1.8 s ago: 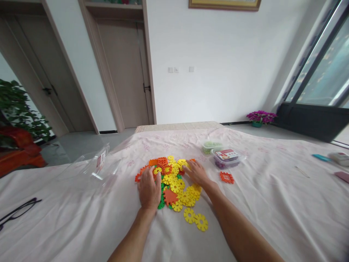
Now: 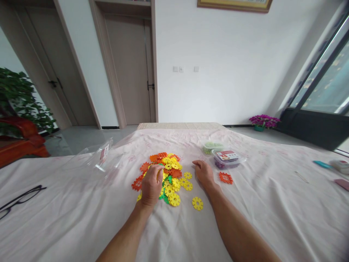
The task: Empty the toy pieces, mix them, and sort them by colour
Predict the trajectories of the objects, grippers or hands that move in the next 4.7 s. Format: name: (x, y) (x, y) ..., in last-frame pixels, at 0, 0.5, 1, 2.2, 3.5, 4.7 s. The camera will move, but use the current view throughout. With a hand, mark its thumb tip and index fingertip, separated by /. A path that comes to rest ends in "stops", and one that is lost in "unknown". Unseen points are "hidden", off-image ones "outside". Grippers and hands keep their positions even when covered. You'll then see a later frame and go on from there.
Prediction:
pile of colourful toy pieces: (166, 178) (167, 179) (167, 179) (168, 181) (163, 189) (163, 189)
orange square toy piece: (225, 178) (225, 178) (225, 178) (217, 174) hidden hidden
clear plastic tub for purple pieces: (226, 162) (226, 162) (226, 162) (226, 162) (175, 171) (179, 177)
clear lid with label: (226, 155) (226, 155) (226, 155) (226, 155) (174, 164) (179, 171)
bunch of purple toy pieces: (226, 164) (226, 164) (226, 164) (226, 164) hidden (179, 180)
left hand: (161, 171)/(164, 168) (168, 180)/(164, 171) (161, 174)/(160, 171) (154, 173)/(155, 168) (172, 179)/(165, 161) (174, 185)/(165, 163)
right hand: (198, 166)/(192, 163) (198, 167)/(192, 163) (198, 167)/(193, 164) (211, 177)/(211, 173) (166, 177)/(166, 172) (191, 159)/(188, 165)

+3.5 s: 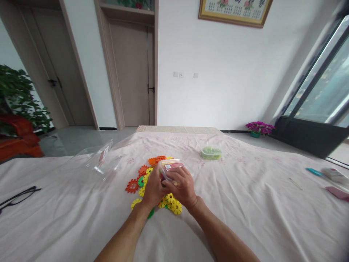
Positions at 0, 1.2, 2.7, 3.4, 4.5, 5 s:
clear plastic tub for purple pieces: (173, 175) (177, 181) (172, 179) (166, 168) (168, 160) (162, 168)
clear lid with label: (173, 167) (177, 175) (174, 165) (193, 165) (190, 160) (194, 156)
bunch of purple toy pieces: hidden (178, 184) (172, 180) (167, 166) (185, 175) (184, 175)
left hand: (171, 183)/(164, 165) (173, 189)/(165, 166) (163, 174)/(165, 167) (161, 175)/(156, 155) (156, 161)/(176, 153) (164, 176)/(147, 157)
right hand: (165, 181)/(166, 176) (190, 163)/(187, 169) (194, 157)/(189, 162) (207, 160)/(204, 165) (200, 165)/(200, 165) (206, 162)/(207, 160)

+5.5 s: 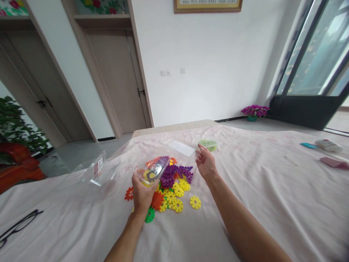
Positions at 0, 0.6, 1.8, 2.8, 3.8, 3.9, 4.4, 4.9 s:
pile of colourful toy pieces: (164, 194) (164, 194) (161, 192) (151, 190) stops
clear plastic tub for purple pieces: (152, 172) (147, 169) (141, 174) hidden hidden hidden hidden hidden
clear lid with label: (182, 148) (148, 165) hidden hidden hidden hidden hidden hidden
clear plastic tub for green pieces: (208, 146) (208, 146) (202, 171) (194, 182) (192, 178) (191, 177) (179, 176) (176, 183)
plain clear lid: (208, 143) (208, 143) (202, 166) (197, 177) (193, 173) (191, 173) (178, 171) (177, 174)
bunch of lime green toy pieces: (208, 147) (208, 147) (203, 169) (194, 182) (192, 176) (189, 177) (179, 177) (177, 185)
left hand: (158, 179)/(138, 167) (153, 177)/(131, 169) (151, 186)/(141, 180) (201, 201)/(184, 172) (198, 195)/(182, 171) (193, 191)/(180, 172) (183, 186)/(169, 175) (171, 180)/(166, 169)
right hand: (201, 148)/(200, 146) (192, 154)/(191, 150) (215, 161)/(210, 156) (202, 192)/(200, 187) (192, 188)/(190, 189) (189, 189)/(189, 193) (202, 178)/(195, 166) (195, 185)/(192, 180)

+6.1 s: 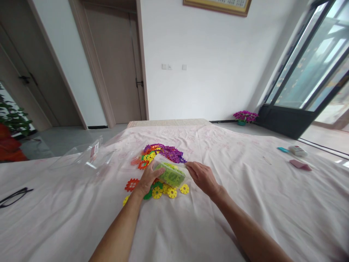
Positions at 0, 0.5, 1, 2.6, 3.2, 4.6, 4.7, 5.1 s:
clear plastic tub for green pieces: (171, 174) (171, 172) (167, 170) (170, 156) (182, 158) (143, 162) (140, 165) (141, 167)
plain clear lid: (172, 166) (172, 156) (196, 149) hidden hidden hidden hidden hidden
bunch of lime green toy pieces: (171, 175) (171, 173) (168, 171) (183, 164) (168, 168) stops
left hand: (165, 168)/(164, 162) (164, 163)/(165, 159) (160, 163)/(161, 158) (169, 163)/(149, 144) (138, 167)/(133, 155) (113, 164)/(121, 163) (122, 164)/(127, 164) (126, 166)/(127, 166)
right hand: (187, 168)/(184, 166) (184, 153)/(182, 155) (206, 144)/(204, 144) (196, 161)/(194, 152) (192, 160)/(191, 161) (158, 155)/(147, 159) (159, 154)/(143, 154) (194, 160)/(201, 152)

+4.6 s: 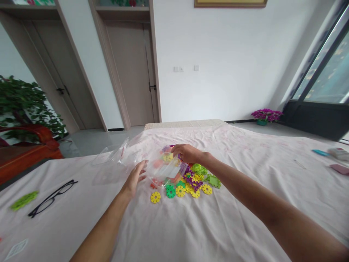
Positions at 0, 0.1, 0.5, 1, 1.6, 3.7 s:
pile of colourful toy pieces: (184, 178) (184, 178) (184, 178) (184, 178) (184, 178) (180, 171)
clear plastic tub for purple pieces: (164, 172) (164, 172) (165, 171) (165, 173) (167, 176) (81, 213)
clear lid with label: (168, 170) (168, 170) (167, 170) (167, 172) (169, 173) (79, 207)
clear plastic tub for green pieces: (170, 162) (169, 164) (168, 166) (168, 168) (170, 172) (83, 210)
plain clear lid: hidden hidden hidden (216, 160) (188, 163) hidden
bunch of lime green toy pieces: (203, 173) (203, 173) (203, 173) (203, 173) (203, 173) (186, 161)
left hand: (143, 163)/(147, 162) (150, 163)/(152, 164) (153, 165)/(152, 165) (151, 173)/(150, 175) (153, 169)/(157, 168) (155, 231)/(149, 193)
right hand: (181, 155)/(171, 159) (182, 155)/(168, 155) (215, 161)/(221, 154) (220, 162)/(223, 162) (192, 153)/(187, 151) (197, 152)/(198, 145)

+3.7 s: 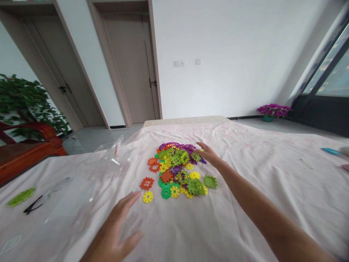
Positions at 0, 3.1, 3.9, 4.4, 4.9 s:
left hand: (142, 233)/(139, 193) (174, 146)/(176, 146) (157, 158)/(151, 154) (160, 156)/(160, 155) (153, 157)/(149, 155)
right hand: (193, 150)/(196, 143) (188, 147)/(181, 145) (210, 141)/(212, 138) (191, 139)/(188, 144) unknown

